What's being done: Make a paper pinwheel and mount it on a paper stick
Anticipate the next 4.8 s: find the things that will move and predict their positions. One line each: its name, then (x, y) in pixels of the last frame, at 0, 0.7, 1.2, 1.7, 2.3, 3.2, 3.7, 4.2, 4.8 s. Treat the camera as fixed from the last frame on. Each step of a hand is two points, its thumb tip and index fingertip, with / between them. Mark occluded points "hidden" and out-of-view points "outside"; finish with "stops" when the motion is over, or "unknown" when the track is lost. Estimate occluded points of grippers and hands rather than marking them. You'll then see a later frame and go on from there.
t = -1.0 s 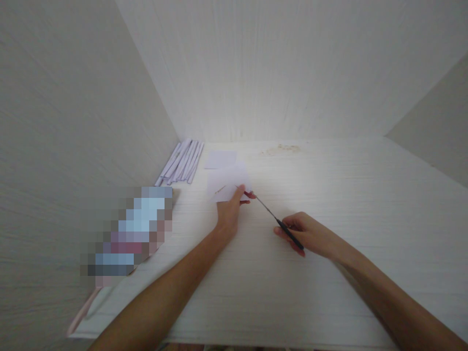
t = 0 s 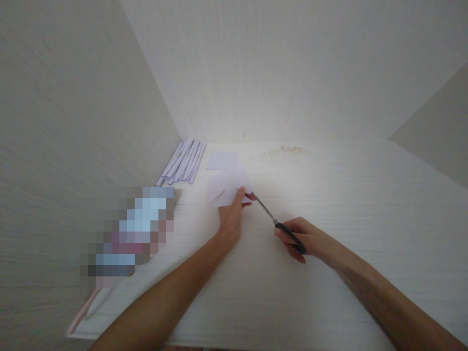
slit square of white paper: (228, 187) (226, 188) (226, 188) (226, 188) (251, 188) (257, 191) (271, 196) (263, 191) (264, 195)
black-handled scissors: (277, 223) (275, 224) (274, 224) (273, 224) (292, 198) (295, 199) (317, 189) stops
left hand: (245, 187)/(247, 191) (244, 188)/(246, 192) (243, 187)/(246, 191) (243, 187)/(246, 191) (265, 197)/(264, 204) (259, 192)/(258, 192) (266, 201)/(265, 196) (267, 202)/(265, 190) (270, 207)/(268, 189)
right hand: (272, 232)/(291, 247) (268, 231)/(288, 247) (268, 234)/(286, 248) (267, 235)/(286, 248) (281, 203)/(276, 214) (275, 212)/(278, 210) (295, 198)/(297, 199) (300, 195)/(298, 200) (300, 193)/(296, 195)

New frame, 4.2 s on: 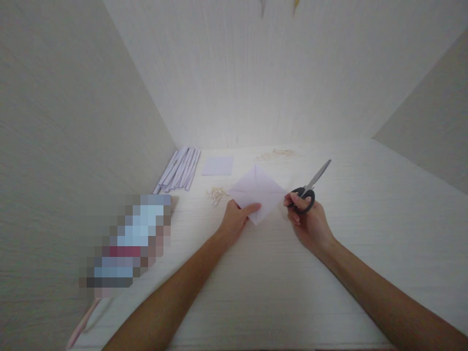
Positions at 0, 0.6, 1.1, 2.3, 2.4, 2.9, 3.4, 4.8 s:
slit square of white paper: (257, 193) (258, 197) (263, 202) (248, 192) (249, 193) (253, 196) stops
black-handled scissors: (307, 189) (308, 188) (304, 188) (286, 203) (287, 204) (290, 206) stops
left hand: (261, 203)/(259, 192) (264, 208)/(262, 191) (268, 212)/(266, 197) (261, 200)/(256, 207) (261, 200)/(256, 209) (262, 202)/(262, 205) (266, 203)/(263, 211) (266, 204)/(264, 208)
right hand: (291, 195)/(290, 200) (291, 193)/(288, 196) (287, 194)/(291, 204) (265, 219)/(269, 215) (265, 220)/(269, 215) (266, 216)/(271, 219) (267, 213)/(268, 215) (267, 214)/(273, 218)

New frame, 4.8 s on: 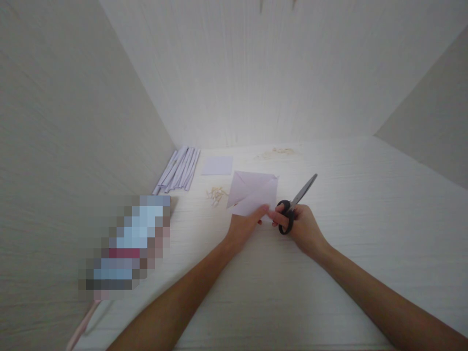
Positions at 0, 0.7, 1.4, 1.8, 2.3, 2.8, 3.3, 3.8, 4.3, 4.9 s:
slit square of white paper: (253, 194) (216, 186) (220, 185) (220, 185) (220, 184) (220, 185) (220, 185) (234, 184) (255, 190) (272, 192)
black-handled scissors: (292, 205) (270, 219) (267, 224) (267, 224) (266, 224) (266, 225) (266, 224) (284, 200) (291, 198) (320, 191)
left hand: (266, 205)/(265, 208) (233, 186)/(233, 187) (238, 188)/(236, 188) (238, 188)/(238, 189) (239, 188)/(237, 189) (238, 188)/(238, 189) (239, 188)/(237, 188) (249, 192)/(247, 189) (255, 196)/(253, 196) (267, 207)/(267, 209)
right hand: (267, 214)/(274, 218) (265, 227)/(279, 248) (262, 233)/(278, 248) (262, 233)/(280, 249) (261, 233)/(279, 248) (261, 232)/(279, 248) (262, 233)/(279, 248) (266, 214)/(271, 220) (267, 214)/(278, 215) (290, 197)/(299, 201)

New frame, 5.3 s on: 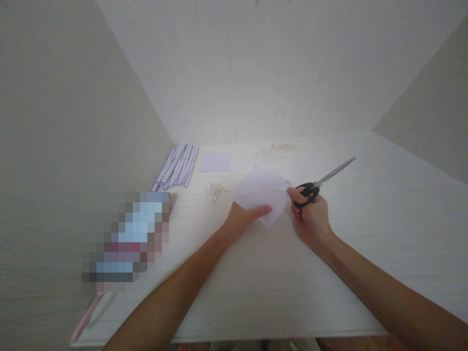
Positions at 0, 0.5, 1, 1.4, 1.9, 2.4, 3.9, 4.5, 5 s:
slit square of white paper: (262, 194) (246, 185) (250, 185) (252, 185) (254, 186) (253, 186) (221, 182) stops
black-handled scissors: (317, 185) (287, 194) (290, 195) (290, 194) (291, 194) (292, 193) (263, 217) stops
left hand: (271, 206)/(267, 191) (257, 191)/(252, 192) (260, 194)/(255, 195) (261, 195)/(256, 201) (263, 196)/(258, 199) (264, 197)/(259, 199) (236, 183)/(236, 184) stops
right hand: (289, 188)/(299, 197) (264, 212)/(274, 210) (263, 213)/(273, 210) (264, 211)/(274, 209) (265, 207)/(275, 208) (266, 208)/(276, 207) (258, 223)/(268, 240) stops

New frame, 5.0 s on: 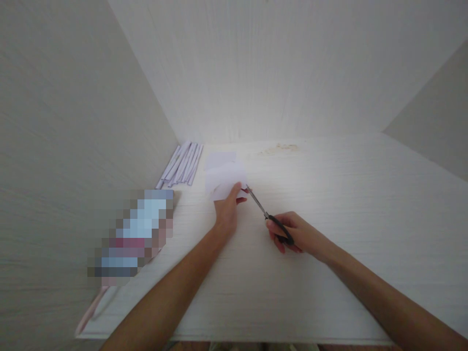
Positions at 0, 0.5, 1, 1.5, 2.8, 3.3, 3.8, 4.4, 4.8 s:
slit square of white paper: (225, 182) (224, 176) (265, 186) (266, 184) (255, 186) (258, 188) (248, 185) (224, 179) (225, 179)
black-handled scissors: (268, 216) (267, 215) (293, 193) (300, 192) (299, 195) (300, 195) (296, 192) (271, 220) (271, 220)
left hand: (241, 183)/(240, 182) (238, 181)/(233, 180) (273, 202)/(266, 211) (249, 186)/(250, 189) (265, 195)/(260, 201) (269, 198)/(264, 203) (260, 193)/(258, 193) (240, 182)/(239, 182) (242, 182)/(239, 181)
right hand: (262, 222)/(275, 241) (264, 220)/(276, 241) (267, 212)/(273, 210) (274, 205)/(286, 206) (270, 212)/(281, 207) (272, 206)/(282, 207) (275, 201)/(280, 205) (265, 229)/(283, 243) (265, 228)/(284, 243)

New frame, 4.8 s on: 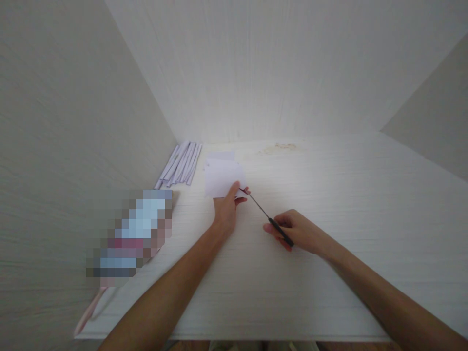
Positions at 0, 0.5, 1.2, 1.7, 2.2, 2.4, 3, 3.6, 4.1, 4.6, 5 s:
slit square of white paper: (224, 178) (224, 179) (224, 179) (224, 179) (230, 180) (231, 181) (230, 180) (229, 181) (237, 182) (256, 190) (252, 189)
black-handled scissors: (270, 219) (270, 219) (270, 218) (271, 217) (279, 191) (275, 177) (259, 149) stops
left hand: (240, 182)/(238, 181) (240, 182)/(239, 181) (240, 182)/(238, 180) (240, 182)/(239, 182) (244, 185)/(246, 187) (244, 185)/(245, 186) (243, 185)/(245, 187) (243, 185)/(244, 186) (249, 188)/(250, 193) (267, 202)/(268, 214) (265, 199)/(264, 207)
right hand: (263, 227)/(282, 242) (263, 226)/(282, 241) (263, 225)/(282, 241) (264, 225)/(282, 239) (274, 204)/(271, 205) (276, 187)/(274, 188) (265, 153)/(267, 151) (264, 153)/(265, 152) (268, 156)/(263, 166) (275, 200)/(272, 215) (269, 217)/(271, 215)

